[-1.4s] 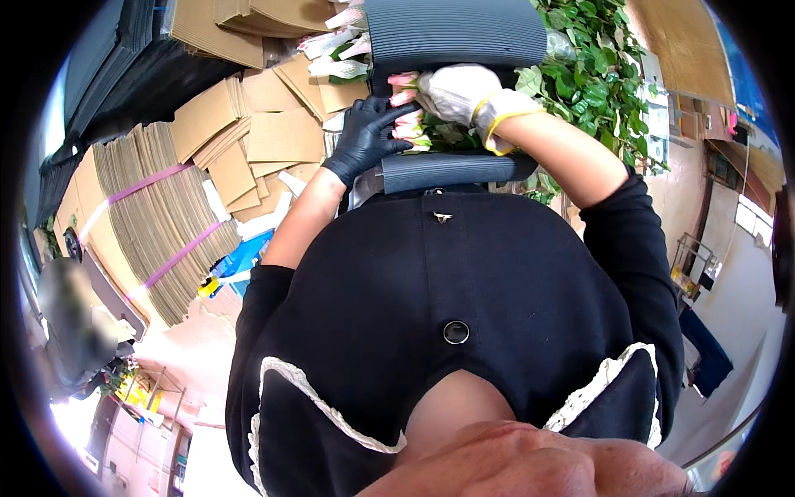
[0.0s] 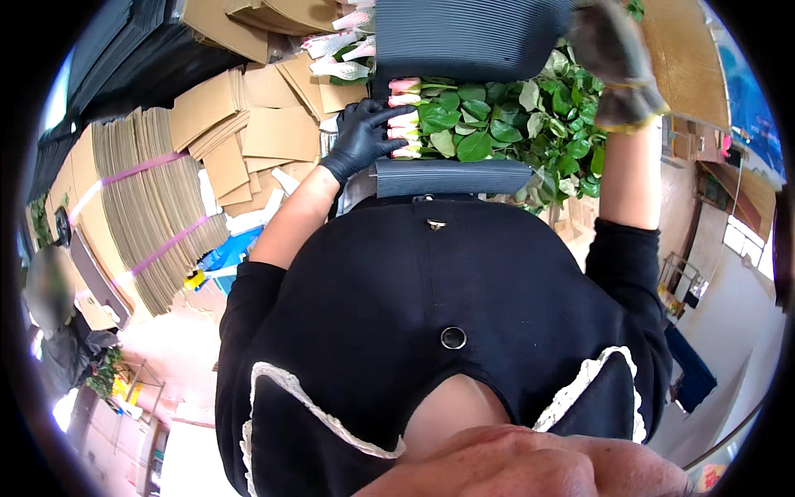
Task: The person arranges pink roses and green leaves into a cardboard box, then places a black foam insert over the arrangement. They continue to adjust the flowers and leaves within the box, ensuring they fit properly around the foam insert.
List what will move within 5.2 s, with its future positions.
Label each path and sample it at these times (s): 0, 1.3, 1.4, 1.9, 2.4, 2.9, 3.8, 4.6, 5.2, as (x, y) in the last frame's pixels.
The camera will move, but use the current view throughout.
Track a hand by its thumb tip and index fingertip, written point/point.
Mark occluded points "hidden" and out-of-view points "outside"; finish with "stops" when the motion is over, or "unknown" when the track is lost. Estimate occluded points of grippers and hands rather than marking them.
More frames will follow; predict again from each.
black corrugated wrapping sheet: (452, 176) (425, 172) (430, 152) (441, 141) (434, 149) (431, 105) (449, 168) (459, 172) (459, 172)
small brown cardboard divider: (282, 134) (282, 134) (282, 134) (282, 134) (282, 134) (267, 146) (417, 117) (417, 114) (430, 84)
left hand: (403, 143)/(412, 109) (388, 171)/(388, 152) (387, 169)/(390, 153) (384, 165)/(389, 154) (388, 162)/(392, 151) (387, 166)/(384, 144) (379, 188)/(386, 158) (354, 167)/(367, 150) (400, 140)/(423, 110)
right hand: (576, 26)/outside (340, 149)/(323, 122) (290, 126)/(290, 96) (415, 104)/(395, 70) (303, 88)/(295, 76) (293, 150)/(277, 114) (419, 116)/(442, 123) (421, 118)/(439, 124) (425, 142)/(433, 140)

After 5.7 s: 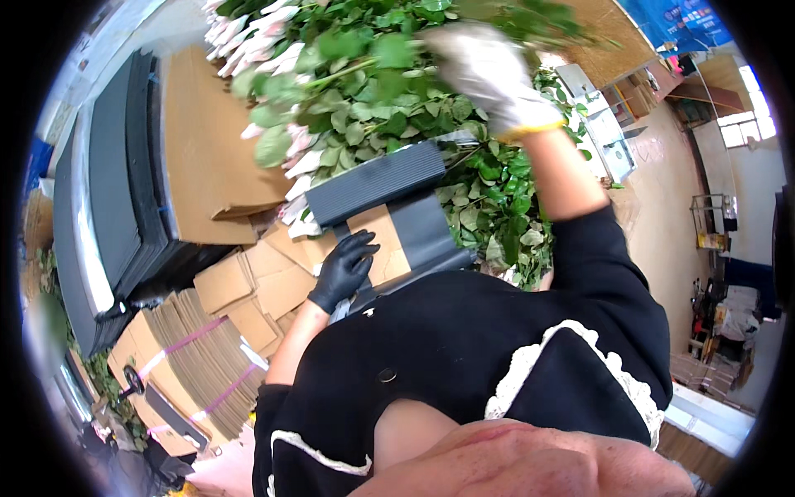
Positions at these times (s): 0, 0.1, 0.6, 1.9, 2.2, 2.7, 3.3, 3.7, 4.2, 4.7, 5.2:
pink rose with leafy stem: (379, 65) (417, 96) (411, 259) stops
pink rose with leafy stem: hidden hidden hidden (377, 91) (389, 252) stops
pink rose with leafy stem: hidden hidden hidden hidden hidden (489, 89) (425, 205) (381, 227) stops
white mesh bud sleeves: hidden hidden hidden hidden hidden hidden hidden (368, 247) (370, 246) (332, 263) hidden
white mesh bud sleeve: hidden hidden (380, 271) (380, 271) (380, 271) (380, 271) (380, 271) (380, 271) (380, 271) (380, 271) (327, 278)
left hand: (371, 258)/(378, 247) (368, 252)/(374, 240) (389, 276)/(394, 249) (386, 285)/(380, 248) (382, 276)/(376, 247) (379, 268)/(372, 236) (381, 271)/(378, 244) (375, 266)/(375, 246) (349, 245)/(353, 235) (314, 273)/(315, 264) (308, 291)/(308, 287)
right hand: (452, 62)/(432, 45) (513, 98)/(495, 74) (446, 102)/(440, 93) (506, 18)/(491, 1) (526, 140)/(532, 98) (561, 126)/(558, 92) (463, 206)/(451, 198) (416, 249)/(385, 228) stops

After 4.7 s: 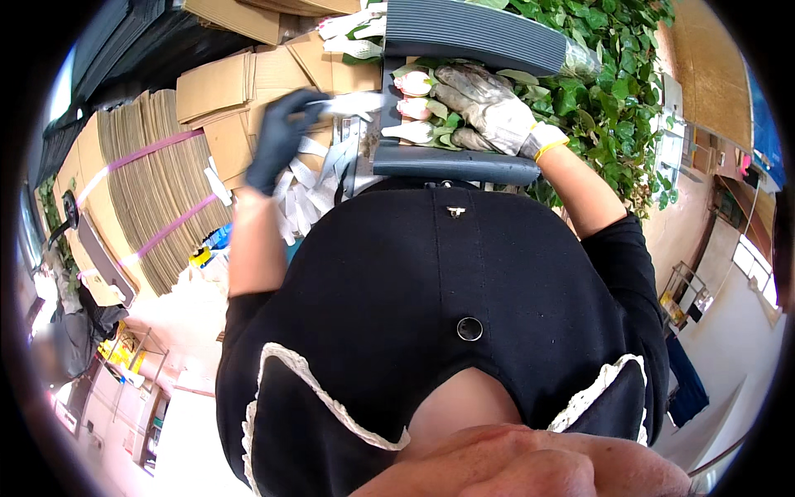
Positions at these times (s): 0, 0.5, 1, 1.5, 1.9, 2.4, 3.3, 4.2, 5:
pink rose with leafy stem: (431, 83) (431, 83) (432, 81) (423, 96) (421, 107) (471, 117) (455, 91) stops
pair of pink leafy roses: hidden hidden hidden hidden hidden hidden outside outside (502, 84)
white mesh bud sleeve: (407, 132) (340, 118) hidden hidden hidden hidden hidden hidden hidden
pair of white mesh bud sleeves: hidden hidden hidden hidden hidden hidden hidden outside (348, 65)
left hand: (325, 108)/(330, 98) (309, 128)/(311, 123) (398, 143)/(412, 105) (409, 137)/(423, 116) (401, 135)/(411, 119) (407, 129)/(413, 119) (392, 120)/(403, 104) (398, 107)/(410, 86) (323, 66)/(324, 32)
right hand: (457, 130)/(437, 84) (457, 131)/(436, 87) (455, 117)/(439, 90) (440, 103)/(438, 95) (429, 102)/(426, 81) (530, 132)/(534, 121) outside (612, 14)/outside (584, 104)/(570, 73)

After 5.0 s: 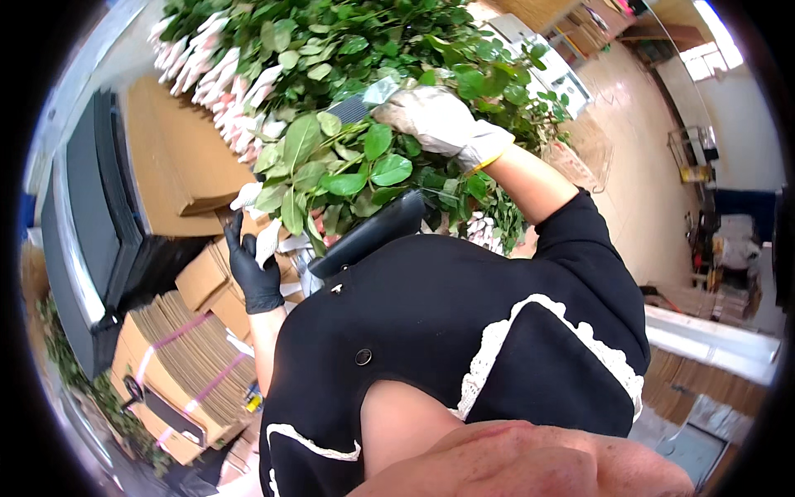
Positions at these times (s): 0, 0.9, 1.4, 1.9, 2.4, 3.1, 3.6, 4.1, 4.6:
pair of pink leafy roses: (348, 162) (357, 145) (399, 101) (390, 167) (366, 176) (342, 191) (335, 188) (334, 188) (327, 191)
left hand: (253, 227)/(242, 206) (214, 224)/(239, 205) (263, 291)/(257, 280) (339, 227)/(330, 200) (335, 224)/(327, 201) (333, 211)/(324, 184) (335, 216)/(328, 192) (335, 217)/(324, 190) (301, 236)/(294, 218)
right hand: (405, 121)/(379, 114) (401, 123)/(377, 110) (467, 57)/(448, 46) (448, 139)/(428, 130) (376, 158)/(349, 141) (348, 195)/(352, 188) (333, 183)/(339, 177) (344, 180)/(337, 176) (327, 190)/(319, 177)

